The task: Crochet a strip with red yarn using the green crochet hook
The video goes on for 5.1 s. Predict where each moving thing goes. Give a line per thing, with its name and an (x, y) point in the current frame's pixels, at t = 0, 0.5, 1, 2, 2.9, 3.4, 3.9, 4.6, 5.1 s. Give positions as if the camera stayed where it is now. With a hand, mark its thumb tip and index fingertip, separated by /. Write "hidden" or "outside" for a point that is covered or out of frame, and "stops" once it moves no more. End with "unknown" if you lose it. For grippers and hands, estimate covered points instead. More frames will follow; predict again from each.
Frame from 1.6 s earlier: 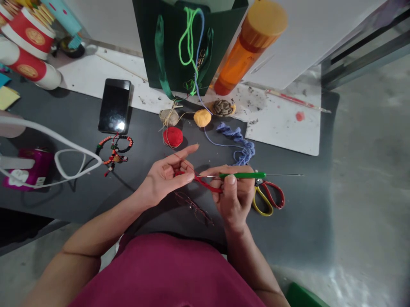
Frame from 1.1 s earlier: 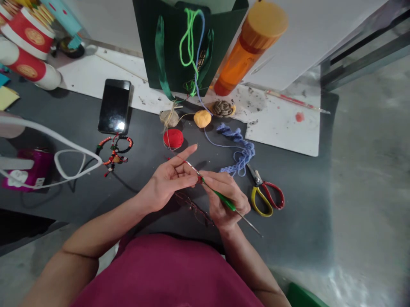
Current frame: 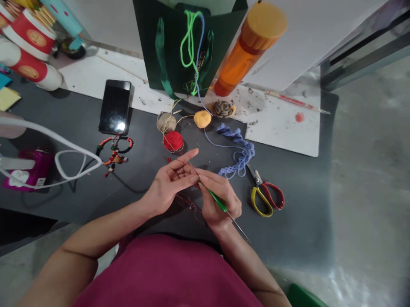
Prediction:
green crochet hook: (219, 202) (223, 186) (235, 182) (218, 181) outside (200, 237) (197, 245) (202, 208) (195, 195)
red crocheted strip: (197, 180) (202, 183) (204, 187) (198, 184) (183, 300) (173, 223) (175, 235) (180, 219) (180, 207)
beige yarn ball: (167, 123) (167, 123) (167, 123) (167, 123) (167, 123) (167, 123) (167, 123) (214, 108) (312, 122)
red yarn ball: (173, 142) (173, 142) (173, 142) (173, 142) (173, 142) (178, 160) (206, 150) stops
left hand: (200, 177)/(199, 152) (200, 180)/(205, 157) (199, 181)/(206, 157) (199, 177)/(206, 150) outside (185, 215)/(202, 200) (196, 234)/(209, 229) (194, 197)/(208, 181) (185, 182)/(196, 167)
right hand: (197, 184)/(198, 180) (207, 182)/(205, 179) (218, 178)/(214, 176) (204, 178)/(202, 179) (192, 158)/(189, 144) (186, 165)/(185, 167) (174, 138)/(169, 117) (225, 103)/(205, 98) (363, 113)/(271, 80)

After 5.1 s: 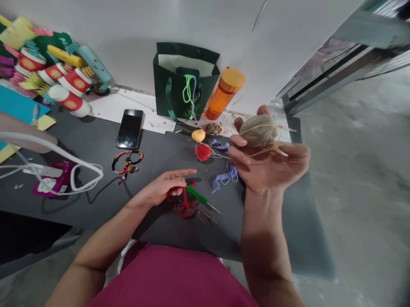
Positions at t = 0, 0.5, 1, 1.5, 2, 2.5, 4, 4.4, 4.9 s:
green crochet hook: (197, 195) (200, 202) (166, 185) (176, 185) (182, 185) (186, 183) stops
red crocheted strip: (185, 207) (185, 206) (175, 206) (177, 211) (176, 214) (180, 211) stops
beige yarn ball: (259, 131) (239, 182) (298, 180) (359, 195) (207, 176) (191, 181) (188, 184) (191, 189) (175, 171)
left hand: (189, 183)/(197, 173) (194, 191)/(202, 173) (159, 175)/(165, 163) (168, 176)/(172, 171) (166, 178)/(172, 174) (156, 192)/(161, 191) (199, 193)/(194, 180) (188, 190)/(194, 182) (174, 172)/(175, 166)
right hand: (274, 126)/(236, 111) (244, 183)/(234, 169) (296, 178)/(306, 172) (367, 191)/(334, 176) (202, 177)/(206, 168) (182, 189)/(191, 171) (197, 192)/(191, 193) (199, 172)/(200, 170) (194, 179)/(192, 182)

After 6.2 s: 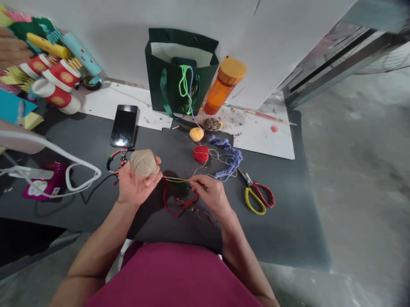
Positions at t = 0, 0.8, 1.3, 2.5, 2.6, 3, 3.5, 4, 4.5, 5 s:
beige yarn ball: (143, 164) (173, 174) (168, 165) (184, 191) (177, 183) (178, 182) (170, 168) (170, 178) (169, 175) (184, 203)
left hand: (135, 156)/(150, 155) (166, 166)/(174, 165) (161, 157)/(171, 162) (180, 196)/(185, 181) (170, 189)/(178, 173) (181, 193)/(182, 178) (175, 178)/(168, 160) (164, 186)/(168, 168) (168, 183)/(168, 166) (181, 216)/(184, 193)
right hand: (191, 181)/(187, 185) (175, 186)/(178, 158) (187, 175)/(186, 182) (192, 174)/(191, 184) (185, 179)/(185, 190) (185, 187)/(187, 196) (181, 186)/(184, 195) (183, 185)/(186, 195) (182, 186)/(186, 195) (185, 182)/(190, 190)

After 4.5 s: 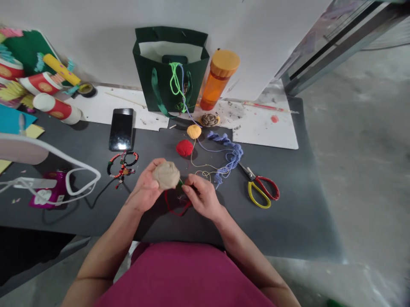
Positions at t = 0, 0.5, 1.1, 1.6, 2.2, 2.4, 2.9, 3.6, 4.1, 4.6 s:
beige yarn ball: (167, 176) (184, 202) (151, 130) stops
red yarn ball: (184, 148) (184, 148) (184, 148) (182, 149) (167, 155) (170, 155) (166, 152) stops
yellow yarn ball: (194, 131) (194, 131) (194, 131) (194, 131) (194, 131) (190, 129) (178, 159) (172, 157) (180, 165) (178, 164)
left hand: (165, 184)/(166, 166) (181, 215)/(183, 193) (156, 132)/(151, 123) (160, 147)/(156, 127) (172, 159)/(168, 143) (174, 158)/(167, 142) (179, 162)/(182, 155) (175, 162)/(167, 154) (184, 174)/(175, 159) (183, 174)/(174, 159)
right hand: (181, 186)/(186, 195) (183, 182)/(190, 189) (185, 173)/(187, 177) (182, 155)/(181, 139) (195, 146)/(191, 133) (190, 141)/(185, 130) (191, 170)/(186, 154) (185, 187)/(180, 191) (185, 181)/(190, 193) (182, 185)/(186, 197)

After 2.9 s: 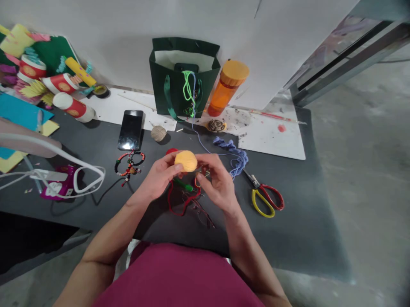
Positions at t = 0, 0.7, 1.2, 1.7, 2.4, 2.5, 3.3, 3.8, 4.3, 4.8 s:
yellow yarn ball: (186, 161) (180, 159) (188, 167) (185, 167) (194, 192) (192, 181) (152, 117) (161, 122) stops
left hand: (186, 165)/(189, 158) (182, 164)/(174, 156) (190, 177)/(181, 161) (188, 176)/(181, 162) (193, 200)/(194, 183) (189, 192)/(190, 172) (156, 123)/(151, 110) (172, 130)/(167, 116) (175, 153)/(172, 139) (177, 165)/(176, 149)
right hand: (197, 173)/(193, 158) (191, 189)/(185, 192) (191, 183)/(195, 196) (188, 187)/(190, 199) (199, 173)/(201, 186) (197, 173)/(201, 187) (185, 178)/(184, 189) (188, 176)/(186, 186) (214, 162)/(213, 166) (190, 178)/(192, 182)

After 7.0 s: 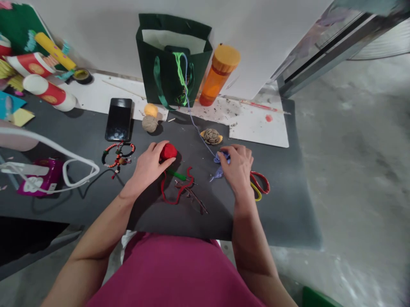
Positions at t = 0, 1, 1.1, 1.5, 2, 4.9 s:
red crocheted strip: (172, 202) (186, 188) (189, 174) (185, 179) (175, 150) (175, 150)
red yarn ball: (168, 152) (159, 144) stops
thin-framed eyeglasses: (195, 200) (199, 183) (200, 183) (199, 183) (199, 180) hidden
blue crocheted strip: (221, 162) (228, 155) stops
left hand: (172, 158)/(169, 143) (185, 170)/(185, 171) (190, 179)/(189, 171) (178, 170)/(186, 167) (192, 176)/(195, 175) unknown
right hand: (220, 152)/(220, 151) (195, 177)/(190, 178) (196, 177)/(190, 177) (200, 180)/(195, 167) (204, 178)/(196, 176) unknown

